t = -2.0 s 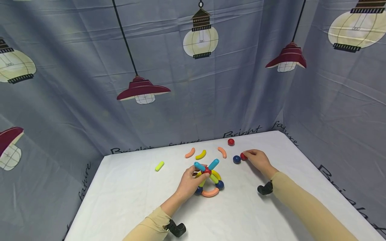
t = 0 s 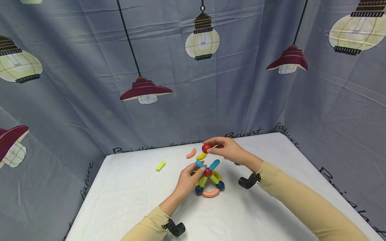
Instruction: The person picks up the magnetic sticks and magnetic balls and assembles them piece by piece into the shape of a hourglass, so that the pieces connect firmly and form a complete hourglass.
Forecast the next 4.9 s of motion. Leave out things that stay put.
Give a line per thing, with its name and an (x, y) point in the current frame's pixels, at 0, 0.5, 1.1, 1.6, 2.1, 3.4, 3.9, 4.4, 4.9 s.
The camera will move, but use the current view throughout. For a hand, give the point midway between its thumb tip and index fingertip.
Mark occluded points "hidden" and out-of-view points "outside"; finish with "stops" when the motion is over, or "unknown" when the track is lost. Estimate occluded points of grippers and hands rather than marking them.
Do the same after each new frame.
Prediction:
red magnetic ball: (206, 148) (196, 156) (193, 159) stops
left hand: (208, 166) (207, 165) (206, 166) (208, 165) (214, 166) (216, 168) stops
right hand: (210, 148) (199, 155) (196, 156) (203, 150) (224, 146) (242, 159) stops

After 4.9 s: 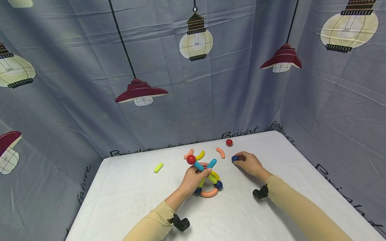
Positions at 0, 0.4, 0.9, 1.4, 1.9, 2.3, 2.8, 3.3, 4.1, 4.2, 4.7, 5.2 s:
dark blue magnetic ball: (235, 159) (235, 157) (227, 151) (221, 155) (218, 156) (214, 156) stops
right hand: (240, 159) (238, 156) (232, 150) (224, 154) (222, 155) (218, 155) (218, 154) (220, 152) (231, 148) (232, 149) (227, 156) (224, 159)

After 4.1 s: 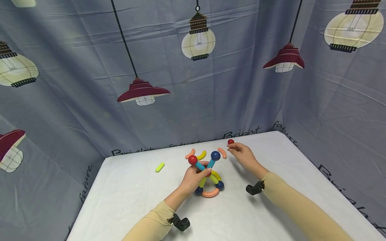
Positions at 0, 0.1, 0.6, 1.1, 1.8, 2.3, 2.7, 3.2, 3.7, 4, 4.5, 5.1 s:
peach curved magnetic stick: (223, 153) (223, 153) (223, 153) (222, 151) (227, 164) (230, 171) (230, 171) (229, 172) (227, 169) (227, 155) (222, 144) (217, 144)
right hand: (233, 148) (233, 149) (228, 156) (226, 159) (235, 173) (237, 173) (236, 171) (233, 174) (231, 169) (229, 154) (227, 143) (222, 143)

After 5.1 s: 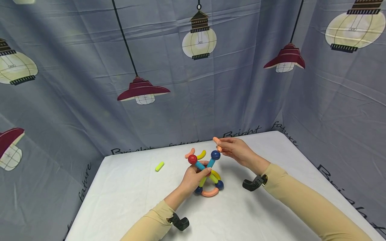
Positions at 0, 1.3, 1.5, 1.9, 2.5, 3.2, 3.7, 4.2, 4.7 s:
red magnetic ball: (192, 159) (192, 159) (192, 159) (192, 159) (192, 159) (193, 157) (193, 156) (194, 153) (197, 151)
dark blue magnetic ball: (215, 155) (215, 155) (215, 155) (215, 155) (215, 155) (216, 153) (217, 154) (216, 160) (214, 164)
peach curved magnetic stick: (218, 143) (204, 146) (203, 149) (202, 150) (202, 150) (204, 149) (204, 149) (206, 151) (208, 152)
left hand: (214, 166) (214, 166) (214, 167) (213, 167) (213, 166) (204, 181) (204, 181) (201, 181) (199, 178)
right hand: (222, 142) (210, 145) (209, 147) (207, 149) (207, 148) (208, 147) (210, 148) (212, 150) (214, 153)

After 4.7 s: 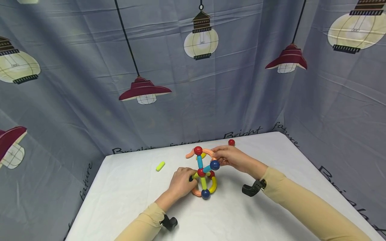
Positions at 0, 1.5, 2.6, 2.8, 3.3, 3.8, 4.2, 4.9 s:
short lime green magnetic stick: (160, 166) (161, 165) (160, 165) (160, 166) (171, 161) (184, 163) (188, 163) (192, 165)
left hand: (200, 178) (164, 165) (164, 166) (164, 166) (174, 162) (188, 164) (191, 165) (195, 166)

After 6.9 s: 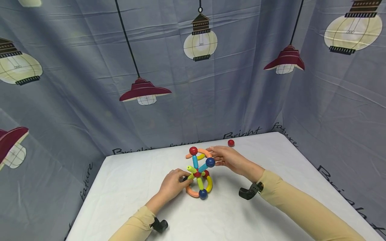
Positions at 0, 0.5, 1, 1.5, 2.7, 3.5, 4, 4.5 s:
red magnetic ball: (194, 151) (191, 154) (191, 153) (191, 154) (199, 164) stops
dark blue magnetic ball: (210, 162) (212, 159) (212, 159) (212, 159) hidden (182, 166) stops
peach curved magnetic stick: (204, 152) (203, 152) (203, 152) (203, 152) hidden (190, 161) stops
left hand: (195, 179) (190, 168) (193, 144) (195, 145) (198, 154) (192, 153) (184, 156) (184, 164)
right hand: (212, 150) (212, 146) (213, 147) (216, 181) (211, 178) (213, 169) (213, 163) (209, 162)

